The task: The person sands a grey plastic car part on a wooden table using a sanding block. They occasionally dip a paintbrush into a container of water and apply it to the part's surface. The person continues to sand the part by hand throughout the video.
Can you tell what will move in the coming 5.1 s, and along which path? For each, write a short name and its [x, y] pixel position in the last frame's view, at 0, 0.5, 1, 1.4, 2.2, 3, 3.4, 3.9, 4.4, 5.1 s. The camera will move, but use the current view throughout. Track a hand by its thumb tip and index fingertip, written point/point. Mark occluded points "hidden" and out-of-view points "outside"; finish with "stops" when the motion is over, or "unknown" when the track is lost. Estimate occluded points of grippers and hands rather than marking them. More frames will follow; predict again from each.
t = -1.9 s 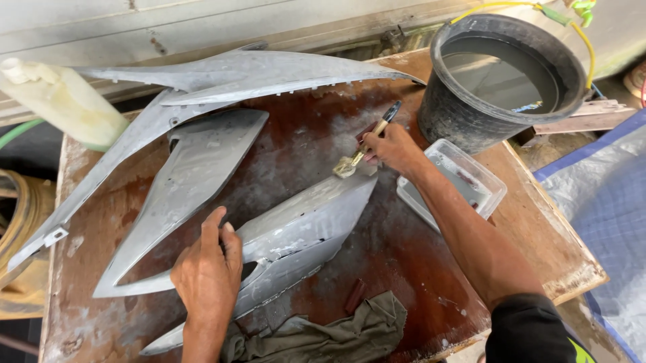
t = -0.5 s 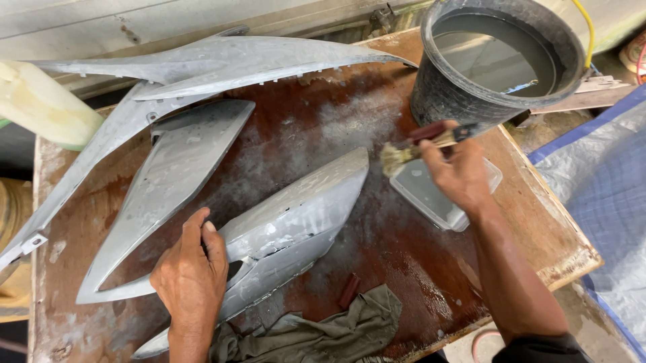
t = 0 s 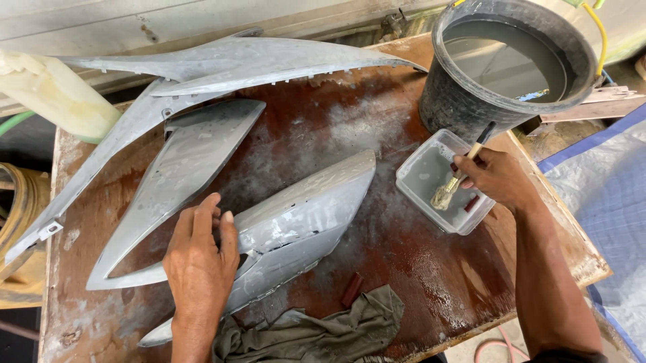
wooden-handled paintbrush: [461, 168] [448, 172] [456, 164] stops
dark red sanding block: [459, 164] [472, 164] [341, 221] [321, 233] [262, 239] [266, 237] [251, 242] [231, 229] [350, 167] [336, 176]
grey V-shaped plastic fairing panel: [262, 222] [265, 221] [271, 221] [264, 224] [243, 225] [232, 231] [227, 231] [233, 227] [263, 228] [289, 206]
left hand: [225, 220]/[214, 200] [264, 219]/[253, 200] [281, 233]/[254, 206] [277, 267]/[234, 213] [213, 265]/[197, 229] [210, 266]/[192, 234] [210, 264]/[195, 234] [219, 265]/[197, 235] [224, 266]/[203, 239] [313, 235]/[273, 191]
right hand: [459, 161]/[462, 171] [472, 168]/[469, 169] [341, 246]/[334, 217] [326, 252]/[311, 229] [272, 250]/[258, 242] [277, 247]/[253, 239] [255, 254]/[252, 244] [236, 244]/[227, 228] [351, 182]/[347, 174] [338, 191]/[328, 177]

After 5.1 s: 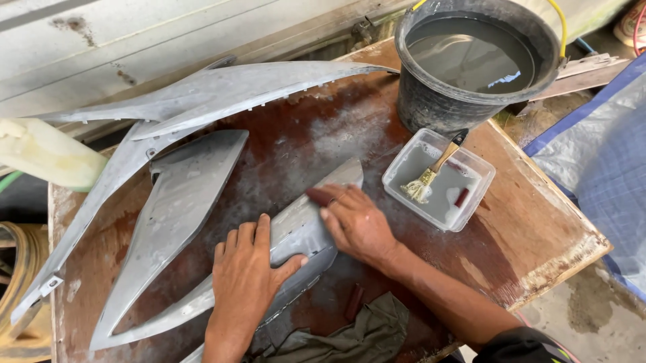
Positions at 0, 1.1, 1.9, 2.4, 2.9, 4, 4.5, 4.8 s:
dark red sanding block: [322, 197] [358, 167] [351, 155] [363, 156] [368, 179] [337, 202] [346, 194] [332, 201]
right hand: [325, 212]/[314, 198] [359, 180]/[362, 175] [359, 155]/[357, 163] [370, 160]/[377, 174] [376, 193]/[383, 203] [338, 219]/[332, 206] [349, 211]/[347, 211] [332, 218]/[329, 208]

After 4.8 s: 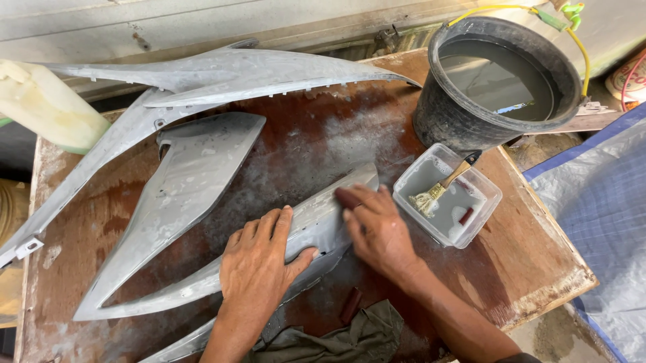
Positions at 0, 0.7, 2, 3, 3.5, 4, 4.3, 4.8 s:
dark red sanding block: [348, 199] [323, 209] [356, 217] [355, 224] [361, 230] [350, 247] [342, 255] [342, 257]
grey V-shaped plastic fairing panel: [293, 225] [285, 235] [289, 227] [304, 220] stops
left hand: [315, 251]/[283, 210] [313, 255]/[267, 196] [305, 236]/[273, 202] [304, 227]/[282, 202] stops
right hand: [347, 215]/[344, 205] [325, 224]/[318, 216] [342, 247]/[353, 248] [332, 256]/[351, 227] [337, 261]/[349, 251] [326, 282]/[347, 251] [316, 297]/[338, 275] [317, 298]/[337, 286]

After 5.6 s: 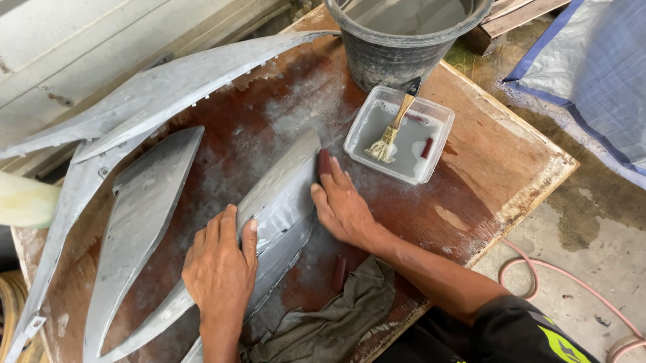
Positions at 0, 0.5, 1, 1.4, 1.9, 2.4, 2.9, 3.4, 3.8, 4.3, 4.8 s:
dark red sanding block: [324, 163] [325, 177] [328, 144] [318, 122] [327, 139] [322, 194] [313, 205] [299, 223] [301, 215] [300, 210] [298, 202]
grey V-shaped plastic fairing panel: [258, 215] [259, 213] [259, 212] [257, 212] [258, 211] [259, 208] [255, 207] [251, 212] [252, 213] [245, 216] [242, 219]
right hand: [316, 189]/[318, 187] [319, 206]/[319, 190] [322, 161]/[320, 167] [304, 126]/[305, 141] [314, 144]/[318, 167] [307, 217]/[316, 180] [296, 240]/[313, 226] [296, 258]/[293, 214] [296, 250]/[291, 209] [298, 241]/[291, 202] [297, 231]/[290, 196]

